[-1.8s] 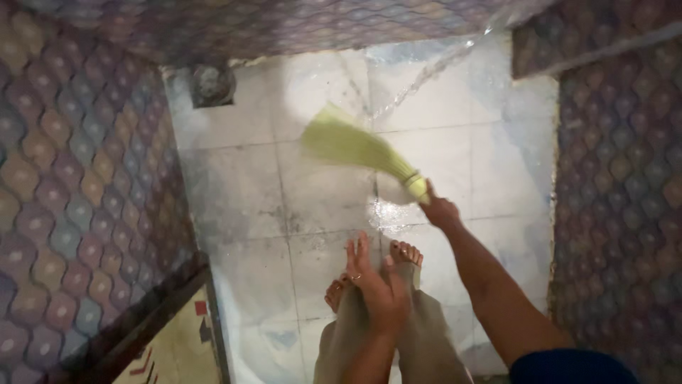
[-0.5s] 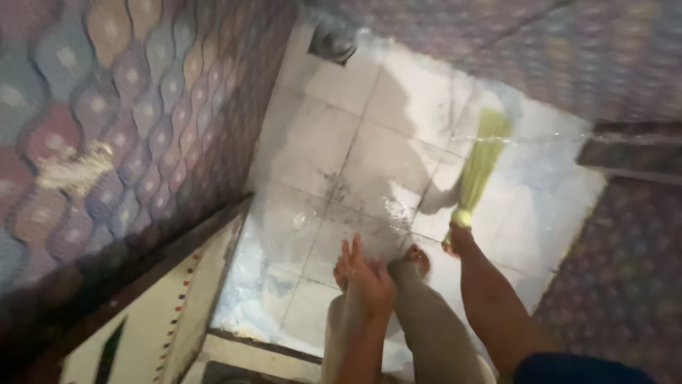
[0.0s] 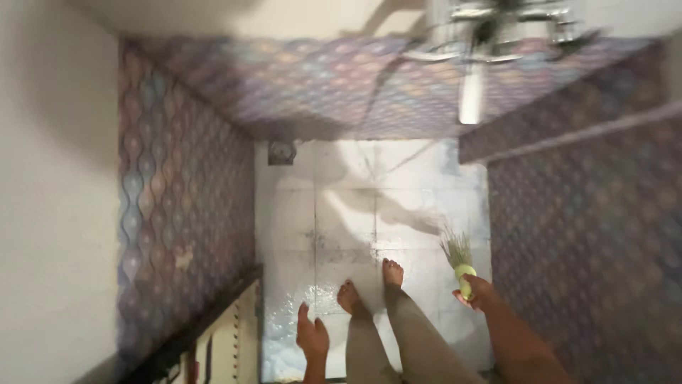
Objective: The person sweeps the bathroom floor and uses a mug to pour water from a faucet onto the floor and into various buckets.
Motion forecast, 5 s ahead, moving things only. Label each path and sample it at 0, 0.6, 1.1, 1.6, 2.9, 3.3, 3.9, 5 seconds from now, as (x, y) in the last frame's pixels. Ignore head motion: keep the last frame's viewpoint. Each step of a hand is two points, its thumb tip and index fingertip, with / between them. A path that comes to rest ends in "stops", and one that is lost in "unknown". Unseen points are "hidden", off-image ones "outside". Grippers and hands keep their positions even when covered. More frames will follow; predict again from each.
yellow-green hand broom: (460, 262) (477, 279) (403, 199) (393, 159) hidden hidden (352, 189) (371, 164)
white plastic mug with pink flower: hidden hidden hidden outside outside outside (463, 210) (444, 152)
left hand: (317, 317)/(301, 301) (327, 243)/(327, 233) (348, 173)/(343, 175) (404, 153)/(394, 172) unknown
right hand: (462, 270)/(461, 276) (469, 300)/(477, 296) (387, 217)/(399, 214) (366, 195)/(389, 201) outside outside (417, 224)/(420, 222) (435, 178)/(453, 182)

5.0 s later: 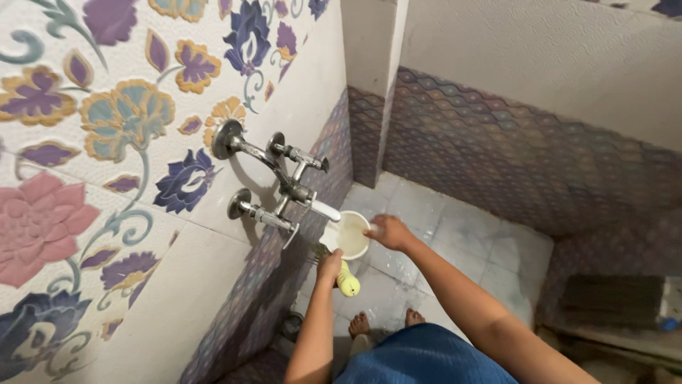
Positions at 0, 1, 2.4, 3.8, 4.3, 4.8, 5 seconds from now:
yellow-green hand broom: (336, 269) (350, 282) (359, 257) (330, 283) (331, 282) (334, 284) (336, 285)
white plastic mug with pink flower: (347, 235) (350, 229) (453, 219) (332, 230) (325, 227) (326, 232) (332, 233)
left hand: (341, 249)/(341, 258) (354, 271)/(355, 278) (362, 254)/(363, 260) (336, 276)/(338, 281) (336, 272)/(338, 277) stops
right hand: (365, 235)/(374, 223) (363, 237)/(372, 244) (472, 234)/(460, 237) (345, 253)/(352, 246) (340, 250)/(345, 242) (344, 254)/(348, 245) (350, 256)/(353, 247)

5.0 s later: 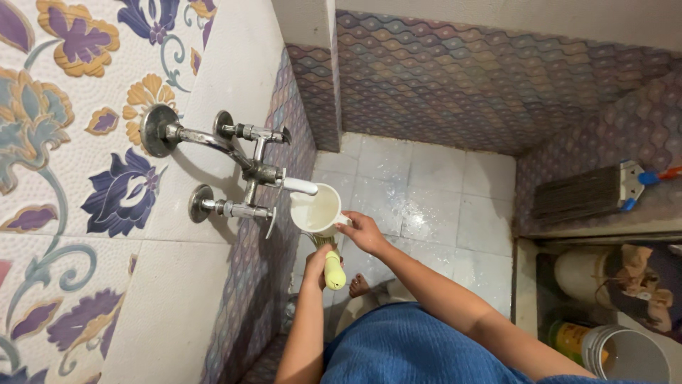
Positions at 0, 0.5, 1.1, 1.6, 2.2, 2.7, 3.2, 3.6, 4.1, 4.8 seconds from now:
yellow-green hand broom: (330, 258) (332, 244) (339, 229) (354, 223) (364, 254) (362, 262) (360, 243) (382, 223) (410, 214) (439, 226)
white plastic mug with pink flower: (315, 209) (354, 202) (482, 170) (431, 124) (333, 195) (315, 201) (313, 203) (319, 196) (315, 200) (312, 199)
left hand: (332, 246)/(336, 250) (336, 239)/(339, 244) (339, 220)/(343, 226) (353, 216)/(357, 219) (360, 246)/(368, 247) (356, 254)/(364, 254) (353, 238)/(359, 236) (375, 222)/(377, 218) (403, 215)/(404, 211) (433, 226)/(432, 221)
right hand: (338, 226)/(338, 216) (383, 217)/(379, 212) (457, 152)/(472, 148) (422, 115)/(433, 115) (358, 194)/(354, 192) (345, 194)/(339, 197) (341, 190)/(334, 193) (348, 178)/(338, 180) (340, 181)/(337, 184) (338, 183)/(336, 181)

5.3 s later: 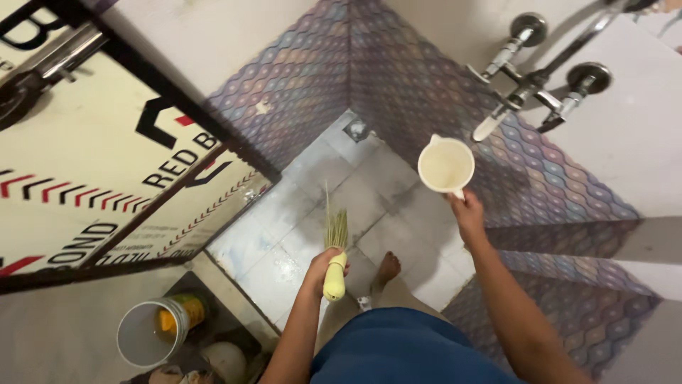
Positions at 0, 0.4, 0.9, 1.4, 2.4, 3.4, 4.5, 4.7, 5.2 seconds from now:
yellow-green hand broom: (337, 254) (301, 275) (288, 286) (303, 274) (334, 236) (332, 236) (339, 232) (348, 218) (356, 187)
white plastic mug with pink flower: (445, 165) (364, 267) (325, 267) (397, 207) (450, 146) (451, 264) (442, 156) (448, 151) (450, 150)
left hand: (338, 248)/(343, 254) (302, 269)/(308, 271) (288, 280)/(295, 282) (302, 268)/(307, 270) (334, 230)/(339, 234) (333, 230)/(338, 235) (340, 225)/(345, 230) (349, 212)/(353, 217) (357, 182)/(361, 187)
right hand: (449, 197)/(449, 194) (369, 264)/(383, 265) (335, 257)/(335, 247) (399, 210)/(407, 206) (457, 168)/(455, 170) (440, 246)/(455, 247) (452, 174)/(450, 176) (459, 177)/(457, 177) (458, 178)/(456, 178)

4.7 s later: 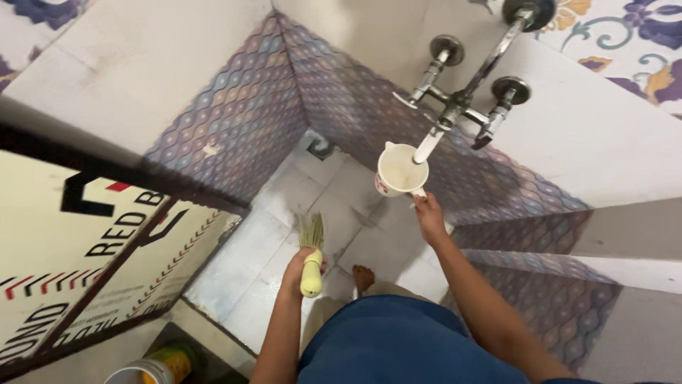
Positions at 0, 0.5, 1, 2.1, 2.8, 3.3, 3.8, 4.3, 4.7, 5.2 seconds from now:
yellow-green hand broom: (312, 254) (315, 222) (312, 207) (285, 211) (309, 210) (315, 218) (325, 266) (315, 314) (307, 377) outside
white plastic mug with pink flower: (401, 171) (403, 169) (403, 188) (383, 225) (407, 171) (399, 166) (398, 160) (381, 214) (367, 326) (312, 294)
left hand: (312, 248)/(318, 252) (314, 216)/(320, 220) (315, 201)/(317, 209) (289, 205)/(292, 212) (312, 203)/(315, 210) (318, 212)/(321, 220) (325, 257)/(332, 260) (315, 308)/(322, 309) (303, 372)/(311, 367) outside
right hand: (416, 195)/(414, 194) (415, 196)/(414, 196) (409, 220)/(410, 214) (385, 227)/(396, 231) (415, 204)/(416, 199) (416, 196)/(416, 193) (420, 168)/(418, 169) (396, 214)/(404, 210) (357, 325)/(352, 310) (307, 270)/(325, 273)

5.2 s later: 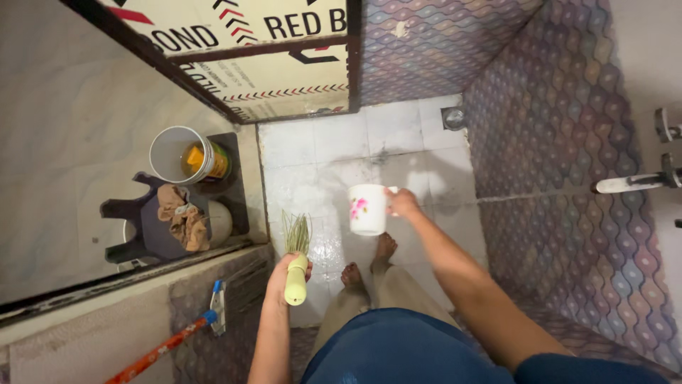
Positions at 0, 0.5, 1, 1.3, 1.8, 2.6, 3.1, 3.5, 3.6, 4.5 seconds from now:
yellow-green hand broom: (297, 259) (322, 235) (345, 210) (345, 206) (356, 203) (296, 206) (274, 202) (298, 188) (313, 184) (379, 176)
white plastic mug with pink flower: (368, 209) (513, 191) (551, 184) (554, 186) (560, 179) (426, 200) (354, 172) (442, 179) (482, 185) (550, 184)
left hand: (295, 254)/(302, 256) (321, 230)/(327, 233) (344, 206)/(349, 209) (345, 201)/(350, 205) (356, 197)/(362, 201) (297, 200)/(304, 204) (274, 196)/(280, 201) (298, 183)/(304, 189) (313, 179)/(317, 184) (381, 170)/(383, 178)
right hand: (382, 189)/(390, 205) (504, 194)/(505, 195) (542, 201)/(539, 199) (544, 207)/(543, 205) (551, 205)/(549, 203) (423, 191)/(438, 202) (355, 158)/(362, 157) (441, 176)/(446, 192) (481, 187)/(476, 204) (547, 213)/(539, 213)

